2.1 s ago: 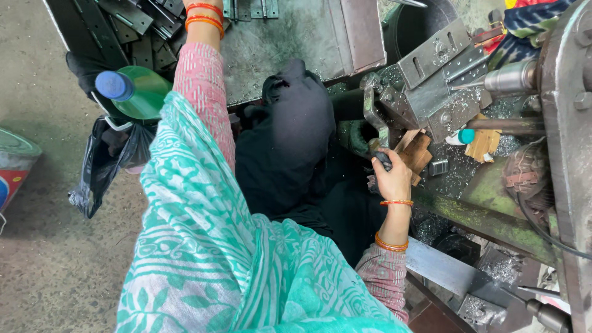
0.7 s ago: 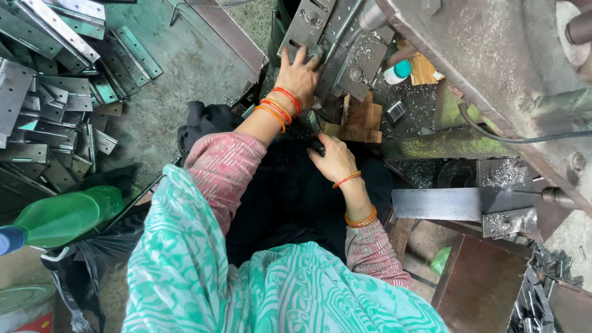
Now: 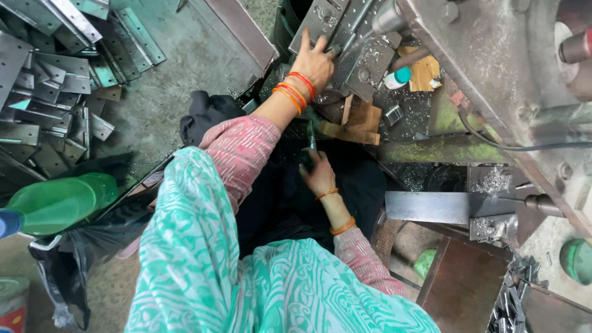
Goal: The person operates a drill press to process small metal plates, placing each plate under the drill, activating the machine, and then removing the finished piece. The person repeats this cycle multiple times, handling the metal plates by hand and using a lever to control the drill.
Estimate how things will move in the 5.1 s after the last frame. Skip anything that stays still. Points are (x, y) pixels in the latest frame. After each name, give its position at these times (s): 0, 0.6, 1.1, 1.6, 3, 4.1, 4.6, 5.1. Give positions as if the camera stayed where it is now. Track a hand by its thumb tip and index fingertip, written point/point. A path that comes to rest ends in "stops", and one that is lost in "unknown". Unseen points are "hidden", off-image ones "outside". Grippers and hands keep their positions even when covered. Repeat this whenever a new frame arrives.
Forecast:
metal feed lever with black knob: (312, 145) (311, 146) (308, 150) (318, 134) (328, 156) (328, 156) (316, 151) (312, 155)
steel hinge plate with holes: (348, 44) (349, 40) (351, 36) (353, 36) (350, 79) (343, 62) (345, 62) (348, 51)
left hand: (326, 83)/(327, 71) (330, 67)/(329, 62) (333, 63)/(333, 59) (339, 59)/(336, 50) (333, 85)/(340, 70) (326, 89)/(326, 80) (330, 85)/(330, 77) (334, 70)/(330, 65)
right hand: (301, 169)/(306, 151) (299, 169)/(304, 151) (300, 169)/(307, 151) (315, 154)/(323, 137) (330, 138)/(338, 122) (331, 139)/(338, 122) (308, 171)/(314, 153) (301, 172)/(307, 154)

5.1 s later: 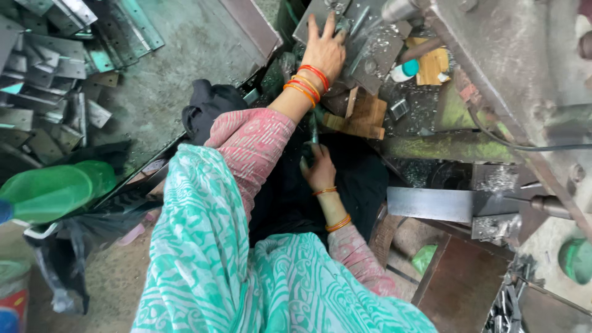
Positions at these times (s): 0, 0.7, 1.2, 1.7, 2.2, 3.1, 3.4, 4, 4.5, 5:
metal feed lever with black knob: (314, 141) (316, 129) (314, 132) (313, 114) (297, 112) stops
steel hinge plate with holes: (354, 30) (361, 17) (364, 13) (322, 11) hidden hidden hidden hidden hidden hidden
bent wire hook: hidden hidden hidden outside outside outside outside (24, 104) (38, 90) (90, 74)
left hand: (338, 50)/(335, 45) (351, 45)/(347, 34) (351, 33)/(348, 25) (301, 53)/(307, 16) outside outside outside outside outside outside
right hand: (302, 158)/(308, 140) (307, 151)/(312, 133) (303, 153)/(308, 136) (312, 129)/(317, 113) (262, 75)/(261, 51) outside outside (78, 100)/(34, 91) (85, 80)/(53, 69) (146, 62)/(119, 53)

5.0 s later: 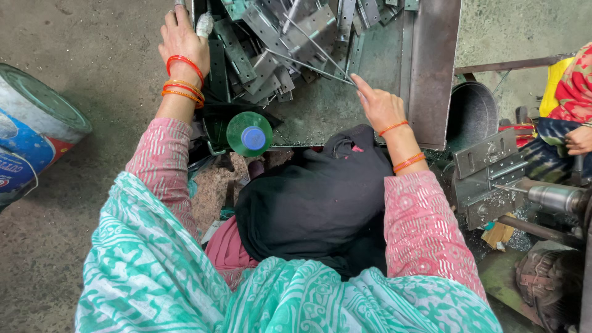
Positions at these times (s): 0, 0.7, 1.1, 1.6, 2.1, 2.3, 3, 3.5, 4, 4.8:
bent wire hook: (313, 57) (365, 43) (314, 4) (336, 39) (354, 86) (367, 69) (360, 34) (379, 88) outside (381, 73)
left hand: (200, 30)/(179, 5) (207, 21)/(179, 2) (203, 20)/(183, 3) (208, 18)/(187, 4) (206, 14)/(184, 1) (208, 13)/outside (208, 30)/(192, 6) (213, 17)/(191, 4) (215, 13)/(195, 0) (217, 3)/outside
right hand: (361, 94)/(354, 74) (405, 89)/(404, 70) (337, 43)/(336, 29) (365, 81)/(366, 68) (384, 127)/(384, 114) (390, 110)/(389, 95) (382, 73)/(384, 64) (387, 117)/(391, 106) (410, 22)/(411, 12) (382, 122)/(385, 112)

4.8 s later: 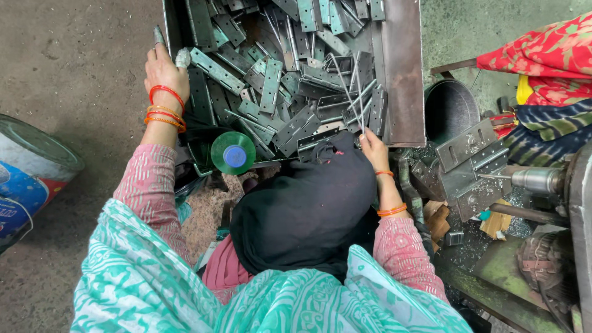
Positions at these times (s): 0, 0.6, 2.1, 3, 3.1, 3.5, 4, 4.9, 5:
metal feed lever with black knob: (416, 211) (416, 211) (490, 324) (510, 315) (512, 311) (517, 296) (467, 255) (410, 246) (414, 243)
bent wire hook: (352, 91) (430, 56) hidden (442, 80) stops
steel hinge plate with holes: hidden hidden (329, 139) (391, 128) (431, 149) (468, 190) (473, 195) (476, 190) (479, 187)
left hand: (184, 56)/(160, 45) (183, 52)/(160, 43) (329, 168)/(345, 143) (378, 136)/(392, 111) (420, 148)/(445, 124) (451, 184)/(469, 180) (446, 197)/(451, 190) (454, 194)/(450, 187) (454, 192)/(452, 186)
right hand: (362, 137)/(363, 127) (419, 98)/(421, 82) (418, 249)/(431, 235) (419, 256)/(437, 243) (422, 257)/(438, 244) (427, 257)/(443, 243) (406, 239)/(427, 229) (368, 243)/(383, 233) (370, 243)/(385, 233)

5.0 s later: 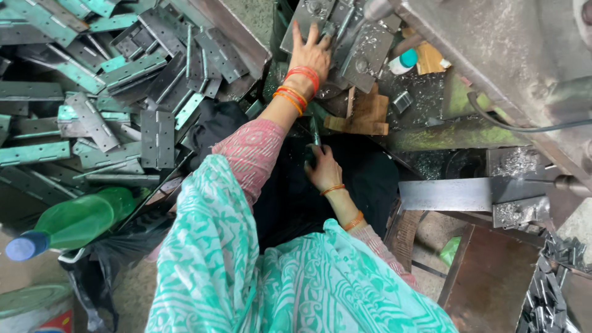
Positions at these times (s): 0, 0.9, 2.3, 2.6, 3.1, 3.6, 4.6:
metal feed lever with black knob: (315, 142) (319, 123) (314, 141) (320, 124) (324, 127) (334, 140) (322, 139)
steel hinge plate with holes: (340, 33) (341, 28) (352, 13) (344, 27) (336, 57) (358, 64) (340, 48)
left hand: (326, 60)/(324, 55) (324, 61)/(326, 52) (338, 35)/(341, 17) (328, 61)/(327, 51) (326, 83)/(321, 77) (331, 53)/(331, 41) (324, 79)/(325, 64)
right hand: (306, 167)/(310, 148) (315, 145)/(321, 127) (307, 165)/(310, 147) (319, 144)/(326, 128) (320, 139)/(328, 127) (375, 85)/(381, 76) (313, 166)/(319, 145)

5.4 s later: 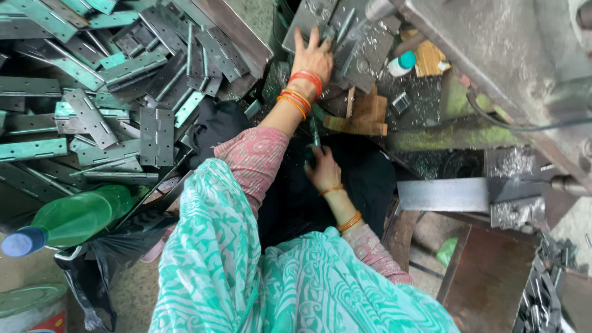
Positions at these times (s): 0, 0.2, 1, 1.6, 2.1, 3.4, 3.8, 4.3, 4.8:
metal feed lever with black knob: (315, 142) (319, 130) (320, 129) (318, 130) (318, 138) (314, 133) (317, 131) (318, 130) (311, 143)
steel hinge plate with holes: (342, 33) (342, 28) (341, 36) (341, 31) (346, 28) (343, 27) (345, 21) stops
left hand: (329, 61)/(326, 55) (330, 56)/(327, 50) (323, 68)/(331, 53) (321, 64)/(324, 57) (323, 62)/(332, 50) (328, 56)/(329, 44) (334, 52)/(326, 45) (333, 50)/(328, 42) (330, 47)/(326, 39)
right hand: (305, 165)/(310, 146) (315, 150)/(322, 134) (317, 148)/(323, 134) (314, 147)/(320, 134) (311, 158)/(318, 141) (314, 151)/(317, 137) (315, 148)/(320, 134) (315, 148)/(320, 134) (302, 162)/(305, 148)

